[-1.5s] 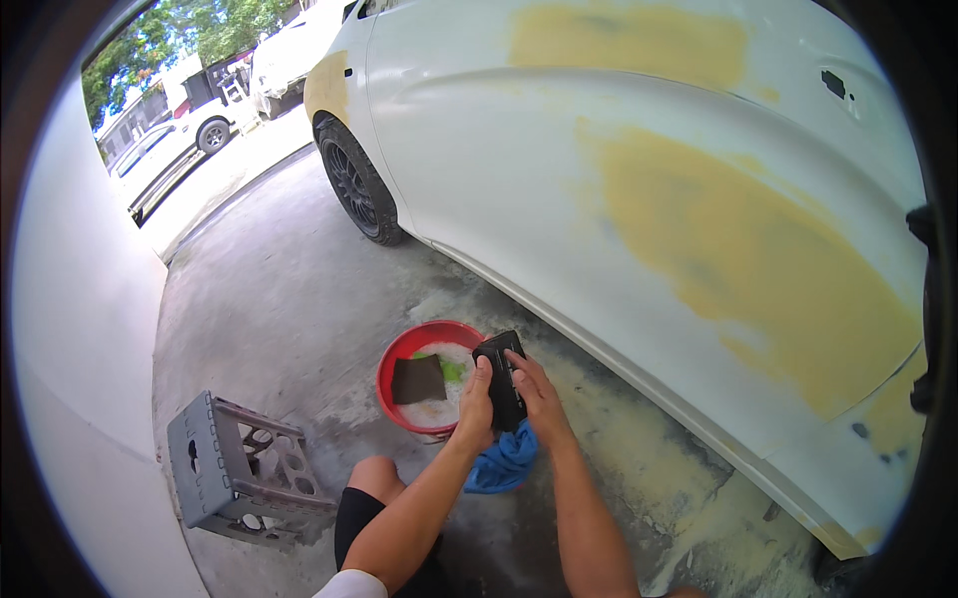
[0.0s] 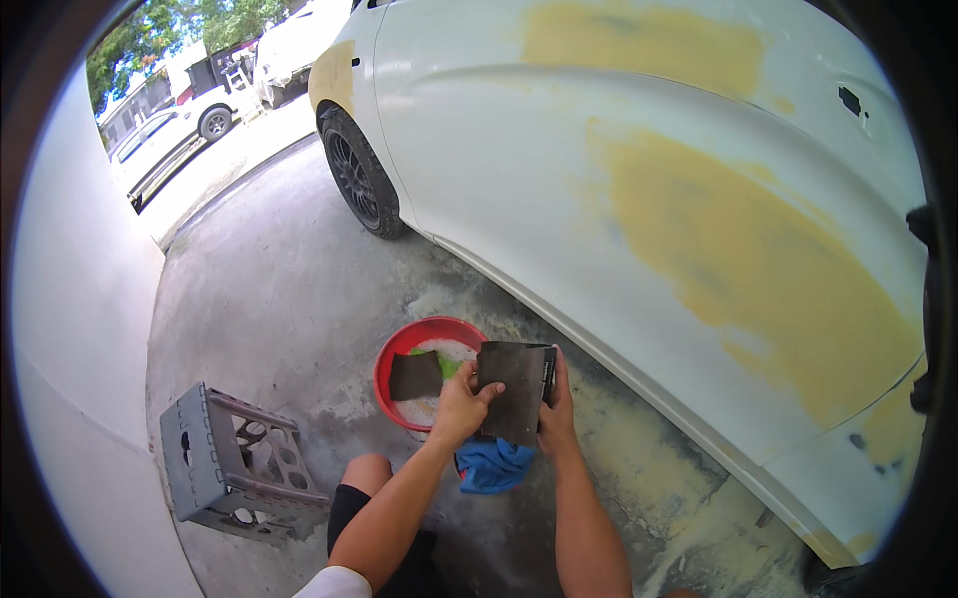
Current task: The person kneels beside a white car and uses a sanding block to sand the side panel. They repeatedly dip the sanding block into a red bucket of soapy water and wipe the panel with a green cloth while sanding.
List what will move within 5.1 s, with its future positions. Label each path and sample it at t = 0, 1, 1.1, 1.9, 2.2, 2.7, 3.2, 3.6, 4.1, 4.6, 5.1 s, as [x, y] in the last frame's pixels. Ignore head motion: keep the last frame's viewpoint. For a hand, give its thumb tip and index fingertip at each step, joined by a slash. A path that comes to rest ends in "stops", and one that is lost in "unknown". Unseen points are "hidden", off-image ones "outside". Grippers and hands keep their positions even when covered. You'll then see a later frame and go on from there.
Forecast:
black sanding block: [549, 375] [532, 380] [518, 381] [509, 370] [515, 406] [544, 422] [516, 393] [523, 371] [490, 349] outside outside
dark sandpaper sheet: [510, 392] [487, 391] [484, 388] [503, 375] [517, 411] [544, 425] [516, 396] [523, 374] [489, 350] outside outside
green cloth: [445, 363] [445, 363] [445, 363] [445, 363] [445, 363] [449, 343] [446, 350] [434, 285] [460, 394] [679, 170] hidden
left hand: [501, 381]/[495, 371] [480, 388]/[472, 362] [482, 388]/[474, 361] [480, 357]/[499, 339] [504, 377]/[503, 360] [443, 317]/[436, 325] [430, 320]/[432, 325] [399, 244]/[415, 251] [441, 357]/[470, 353] [669, 151]/[653, 168] unknown
right hand: [524, 392]/[554, 349] [529, 394]/[562, 353] [518, 399]/[546, 353] [496, 395]/[516, 361] [506, 409]/[513, 387] [556, 410]/[535, 414] [534, 386]/[521, 388] [538, 365]/[507, 360] [512, 351]/[504, 340] outside outside

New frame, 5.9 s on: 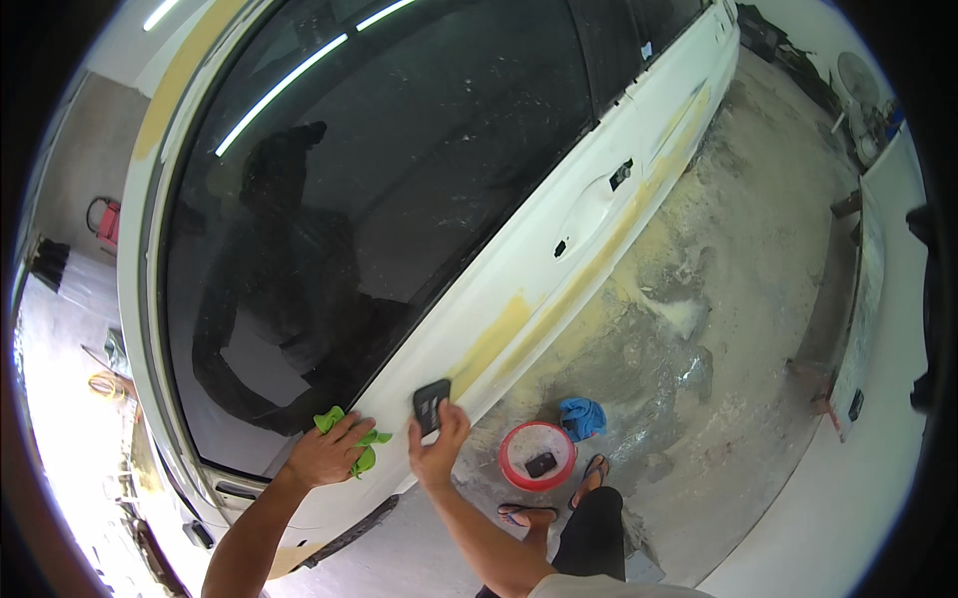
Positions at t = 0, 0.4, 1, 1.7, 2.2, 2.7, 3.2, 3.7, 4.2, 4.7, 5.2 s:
black sanding block: [431, 405] [463, 362] [404, 415] [539, 273] [568, 251] [569, 254] [547, 282] [486, 359] [436, 425] [519, 318] [439, 410]
dark sandpaper sheet: [430, 407] [461, 364] [401, 415] [535, 273] [565, 249] [566, 254] [544, 281] [484, 358] [433, 424] [516, 316] [437, 409]
green cloth: [353, 441] [364, 423] [357, 424] [384, 402] [418, 373] stops
left hand: [353, 462]/[358, 444] [369, 439]/[380, 420] [363, 429]/[382, 422] [391, 416]/[401, 409] [407, 373]/[438, 361] [394, 382]/[421, 374] [397, 376]/[423, 370] stops
right hand: [436, 397]/[470, 374] [442, 375]/[479, 354] [409, 398]/[440, 381] [505, 311]/[536, 295] [529, 288]/[561, 281] [530, 289]/[559, 280] [501, 323]/[532, 310] [444, 395]/[472, 382] [425, 414]/[452, 401] [477, 352]/[506, 339] [438, 400]/[463, 387]

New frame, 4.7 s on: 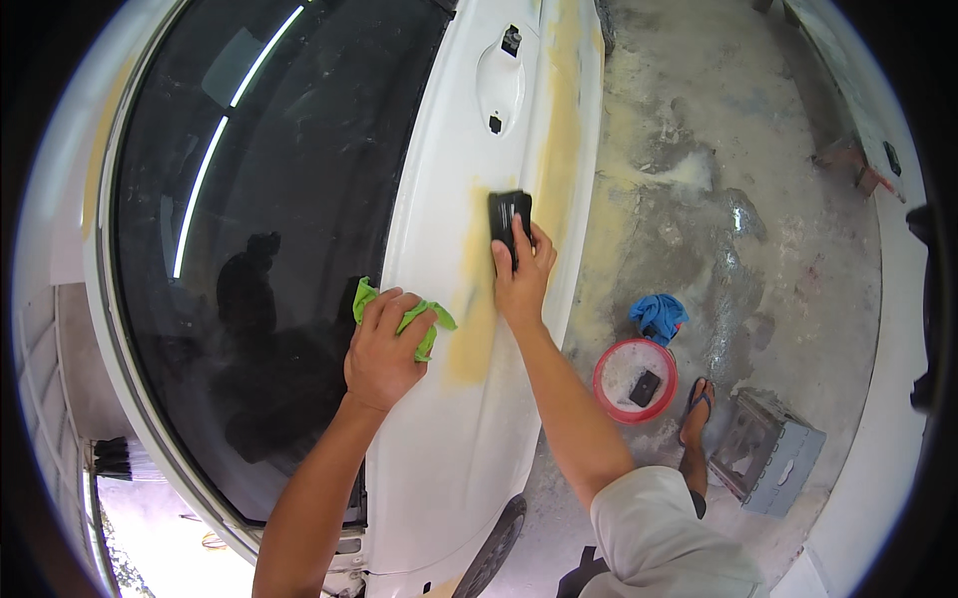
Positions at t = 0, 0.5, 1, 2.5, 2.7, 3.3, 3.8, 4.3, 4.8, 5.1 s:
black sanding block: [510, 224] [485, 367] [477, 398] [500, 298] [498, 303] [504, 302] [505, 302] [509, 241] [524, 204] [501, 310]
dark sandpaper sheet: [506, 224] [482, 368] [474, 400] [496, 294] [493, 299] [501, 303] [500, 304] [506, 242] [521, 206] [498, 311]
right hand: [490, 283]/[511, 253] [479, 357]/[495, 328] [472, 361]/[495, 337] [483, 323]/[502, 298] [484, 318]/[506, 293] [478, 327]/[505, 295] [487, 331]/[505, 305] [497, 271]/[512, 241] [504, 258]/[528, 231] [492, 301]/[514, 268]

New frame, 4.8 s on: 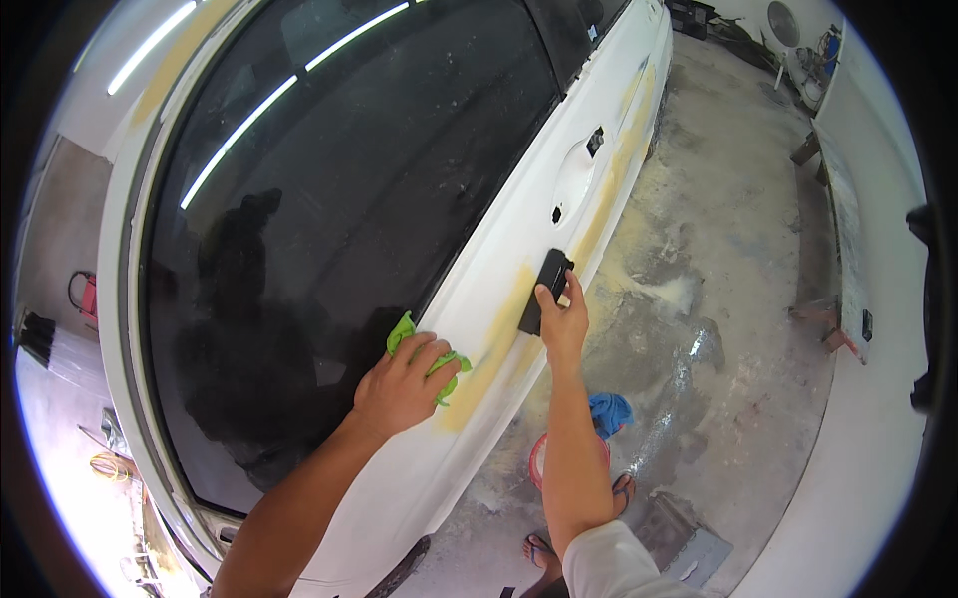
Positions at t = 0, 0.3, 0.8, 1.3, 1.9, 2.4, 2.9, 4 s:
black sanding block: [546, 289] [495, 373] [520, 317] [546, 285] [544, 284] [486, 366] [523, 291] [473, 363]
dark sandpaper sheet: [543, 290] [492, 373] [517, 318] [543, 287] [541, 286] [483, 366] [519, 291] [470, 363]
green cloth: [428, 354] [427, 353] [433, 350] [426, 352] [476, 256] [396, 377] [402, 385] [401, 386]
left hand: [435, 379]/[452, 366] [438, 377]/[452, 363] [431, 380]/[447, 364] [436, 376]/[452, 362] [500, 291]/[499, 287] [413, 411]/[433, 385] [414, 417]/[437, 393] [423, 415]/[438, 392]
right hand: [513, 329]/[540, 312] [491, 363]/[518, 340] [501, 341]/[522, 314] [520, 311]/[544, 293] [517, 313]/[545, 302] [494, 331]/[523, 327] [501, 309]/[536, 305] [475, 351]/[492, 312]

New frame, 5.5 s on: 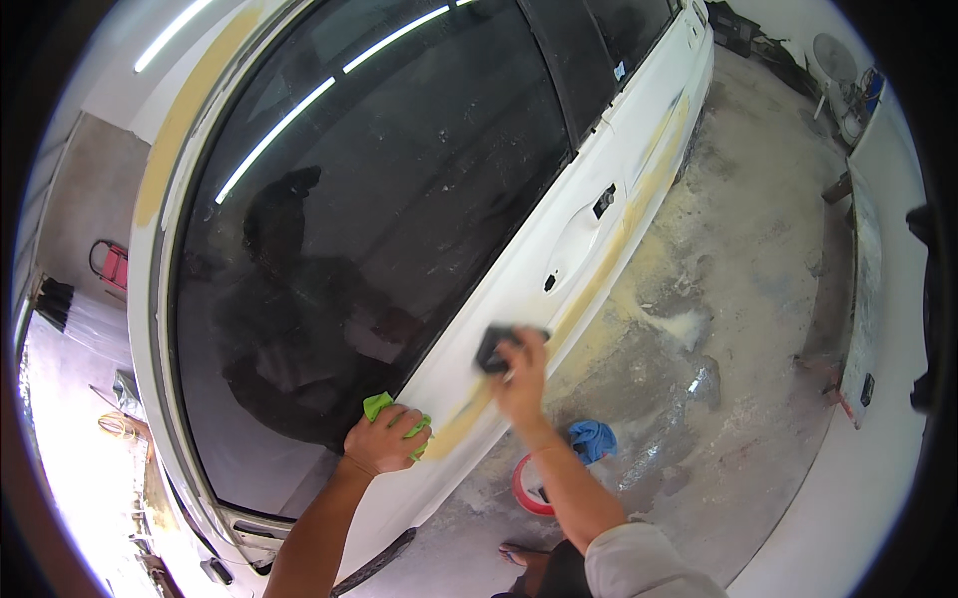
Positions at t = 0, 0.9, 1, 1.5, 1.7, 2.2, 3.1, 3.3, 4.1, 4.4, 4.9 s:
black sanding block: [503, 348] [486, 384] [519, 346] [510, 372] [537, 338] [521, 360] [549, 307] [404, 485] [449, 403] [483, 367] [439, 436]
dark sandpaper sheet: [500, 348] [484, 384] [517, 346] [507, 372] [535, 338] [519, 360] [548, 307] [403, 485] [446, 402] [480, 366] [436, 435]
green cloth: [395, 420] [393, 426] [393, 426] [395, 421] [395, 421] [395, 421] [425, 359] [360, 466] [351, 465] [350, 463] [380, 443]
left hand: [410, 445]/[426, 431] [413, 450]/[421, 435] [412, 449]/[420, 435] [415, 445]/[424, 430] [415, 444]/[423, 430] [414, 446]/[424, 429] [436, 398]/[445, 391] [378, 479]/[390, 472] [364, 486]/[378, 478] [362, 485]/[377, 478] [396, 458]/[399, 452]
right hand: [505, 369]/[509, 344] [499, 381]/[512, 359] [508, 369]/[524, 344] [494, 377]/[528, 352] [508, 363]/[537, 349] [501, 375]/[529, 356] [516, 336]/[544, 326] [402, 470]/[427, 454] [424, 421]/[452, 406] [443, 403]/[472, 389] [423, 440]/[451, 428]

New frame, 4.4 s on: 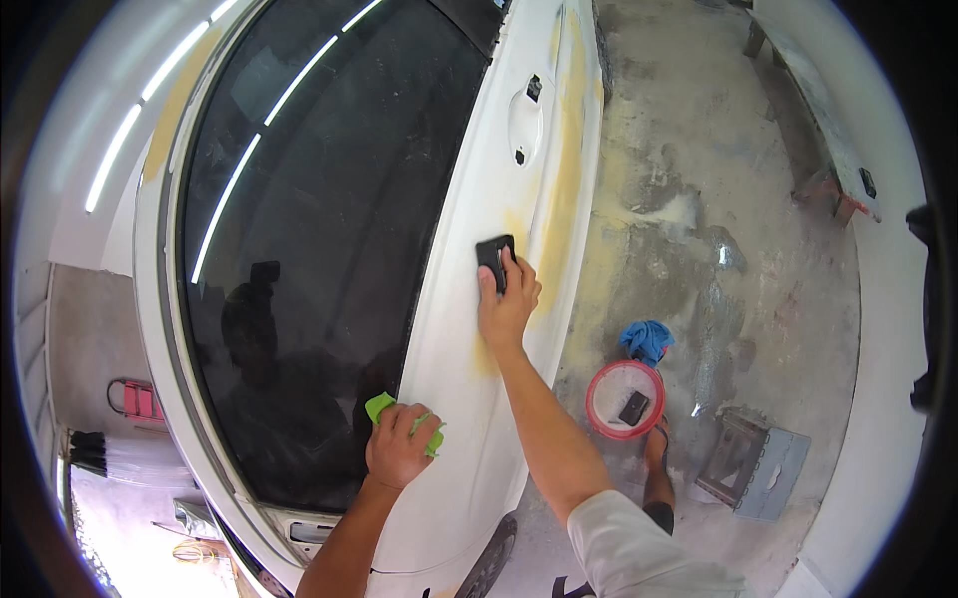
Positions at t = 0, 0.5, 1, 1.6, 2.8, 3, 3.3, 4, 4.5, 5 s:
black sanding block: [497, 262] [486, 357] [491, 332] [493, 361] [508, 356] [491, 426] [486, 405] [497, 384] [493, 407] [495, 383]
dark sandpaper sheet: [494, 262] [483, 357] [489, 332] [490, 361] [505, 356] [488, 425] [483, 405] [494, 384] [492, 407] [494, 382]
green cloth: [403, 420] [425, 378] [431, 310] [432, 308] [431, 308] [430, 307] [431, 310] [428, 321] stops
left hand: [425, 445]/[436, 422] [447, 389]/[448, 379] [464, 325]/[465, 313] [463, 325]/[463, 314] [463, 320]/[464, 311] [462, 321]/[462, 313] [461, 325]/[462, 315] [457, 335]/[463, 321] [458, 327]/[460, 317] [455, 328]/[457, 318]
right hand: [474, 314]/[497, 290] [471, 367]/[494, 343] [481, 335]/[502, 310] [485, 347]/[504, 321] [488, 391]/[511, 366] [481, 408]/[506, 383] [474, 404]/[499, 379] [491, 373]/[509, 346] [491, 374]/[511, 355] [492, 366]/[511, 345]

